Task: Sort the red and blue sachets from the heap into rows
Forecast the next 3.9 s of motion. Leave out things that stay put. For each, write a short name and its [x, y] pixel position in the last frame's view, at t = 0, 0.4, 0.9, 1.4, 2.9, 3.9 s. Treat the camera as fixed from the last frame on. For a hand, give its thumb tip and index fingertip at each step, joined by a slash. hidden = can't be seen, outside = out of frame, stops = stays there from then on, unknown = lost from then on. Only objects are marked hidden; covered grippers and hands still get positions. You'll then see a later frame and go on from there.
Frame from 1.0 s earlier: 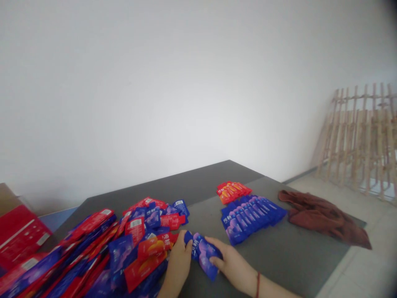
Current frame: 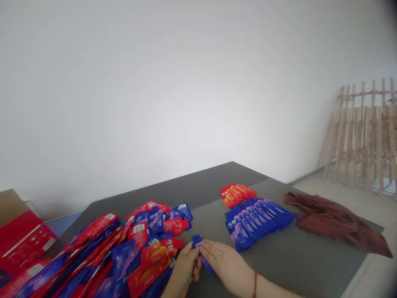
blue sachet: [204, 256] [234, 240] [234, 237] stops
red sachet: [159, 251] [159, 251] [159, 251] [160, 253] [180, 254] hidden
left hand: [201, 244]/[203, 246] [204, 252]/[207, 241] [205, 255]/[209, 244] [190, 247]/[196, 241] [179, 245]/[179, 265] [198, 231]/[194, 223]
right hand: [211, 262]/[198, 248] [236, 251]/[222, 239] [235, 251]/[223, 234] [223, 258]/[218, 238] [182, 259]/[184, 262] unknown

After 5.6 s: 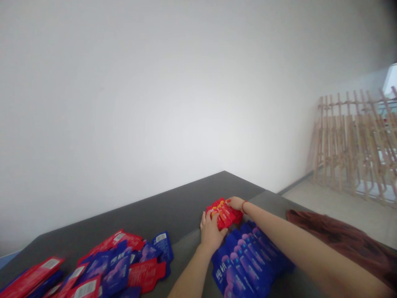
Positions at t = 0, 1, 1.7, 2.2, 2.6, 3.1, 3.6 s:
bunch of red sachets: [230, 212] [234, 202] [225, 213] [223, 215] [224, 216] [225, 216] [225, 222]
left hand: [225, 231]/[218, 213] [225, 229]/[225, 215] [205, 217]/[207, 211] [207, 223]/[210, 219] [222, 232]/[216, 212] [216, 229]/[207, 209] [217, 228]/[212, 212]
right hand: [224, 205]/[225, 202] [232, 201]/[229, 199] [221, 207]/[218, 208] [213, 202]/[214, 202] [214, 203]/[215, 204] [215, 204]/[216, 203] [211, 210]/[211, 208]

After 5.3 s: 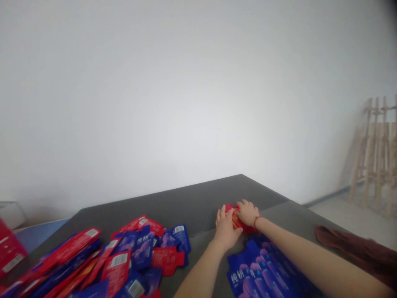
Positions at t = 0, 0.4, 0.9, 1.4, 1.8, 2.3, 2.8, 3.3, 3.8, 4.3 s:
red sachet: [167, 259] [173, 249] [172, 276] [190, 270] [212, 228] [219, 223] [221, 225] [222, 223] [222, 229] [222, 229]
left hand: [239, 233]/[231, 211] [171, 260]/[174, 233] [180, 261]/[187, 264] [202, 279]/[203, 293] [213, 229]/[212, 232] [217, 225]/[210, 213] [229, 235]/[225, 224] [228, 235]/[229, 230] [217, 245]/[225, 243] outside

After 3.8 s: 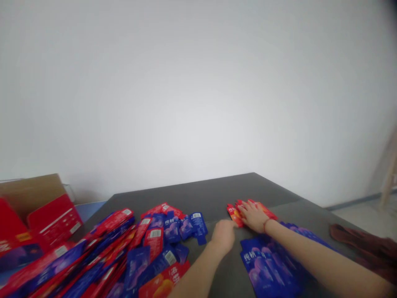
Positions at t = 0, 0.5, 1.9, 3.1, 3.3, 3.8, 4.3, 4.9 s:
red sachet: [164, 283] [173, 275] [192, 256] [233, 218] [237, 214] stops
blue sachet: hidden hidden outside outside outside outside [186, 278] outside
left hand: [231, 229]/[238, 229] [171, 280]/[177, 269] [207, 273]/[207, 295] [218, 284]/outside [217, 283]/outside [198, 286]/[200, 274] [178, 279]/[186, 267] [201, 265]/[200, 277]
right hand: [242, 217]/[237, 206] [179, 286]/[177, 250] [190, 240]/[189, 248] unknown

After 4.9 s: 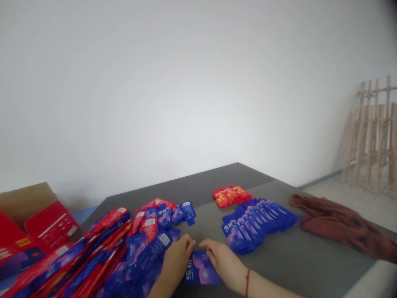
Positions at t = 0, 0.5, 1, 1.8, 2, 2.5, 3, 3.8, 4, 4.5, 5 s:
blue sachet: [202, 268] [205, 268] [214, 259] [207, 242] [210, 237] [210, 237] [210, 237] [210, 237] [210, 237] [210, 237] hidden
bunch of blue sachets: [262, 220] [262, 220] [262, 220] [254, 219] [258, 214] [259, 216] [259, 214] [255, 214] [256, 214] [258, 215] [259, 226]
left hand: [191, 241]/[191, 250] [200, 278]/[205, 258] [210, 258]/[210, 242] [225, 243]/[233, 231] [262, 233]/[264, 219] [267, 226]/[266, 209] [273, 230]/[268, 210] [269, 231]/[274, 214] [269, 231]/[273, 219] [281, 236]/[270, 226] [257, 229]/[255, 230]
right hand: [209, 254]/[199, 249] [219, 267]/[210, 260] [224, 268]/[214, 257] [264, 210]/[256, 206] [277, 204]/[274, 203] [271, 206]/[262, 206] [274, 207]/[265, 207] [268, 208]/[263, 207] [269, 208]/[263, 209] [273, 212]/[268, 213] [273, 216]/[269, 216]

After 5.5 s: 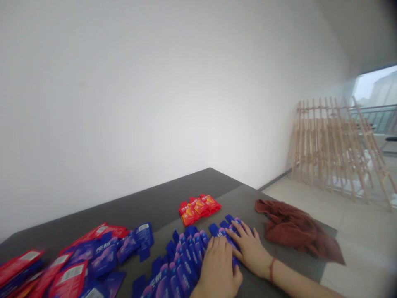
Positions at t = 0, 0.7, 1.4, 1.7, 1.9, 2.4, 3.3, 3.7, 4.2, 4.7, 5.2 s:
bunch of blue sachets: [214, 249] [213, 251] [209, 250] [209, 248] [209, 248] [212, 242] [217, 238] [220, 240] [225, 236] [226, 233] [224, 233]
left hand: [239, 269]/[232, 245] [211, 280]/[216, 253] [192, 283]/[199, 250] [192, 297]/[197, 253] [193, 295]/[195, 253] [210, 264]/[209, 246] [212, 258]/[215, 249] [213, 263]/[214, 252] [219, 243]/[220, 235] [225, 245]/[227, 233] [237, 248]/[233, 232]
right hand: [229, 248]/[225, 230] [224, 286]/[220, 247] [213, 256]/[208, 235] [220, 254]/[213, 239] [223, 286]/[213, 262] [219, 265]/[214, 242] [227, 262]/[215, 243] [242, 265]/[226, 249] [243, 230]/[235, 220] [248, 234]/[235, 223] [241, 242]/[232, 226]

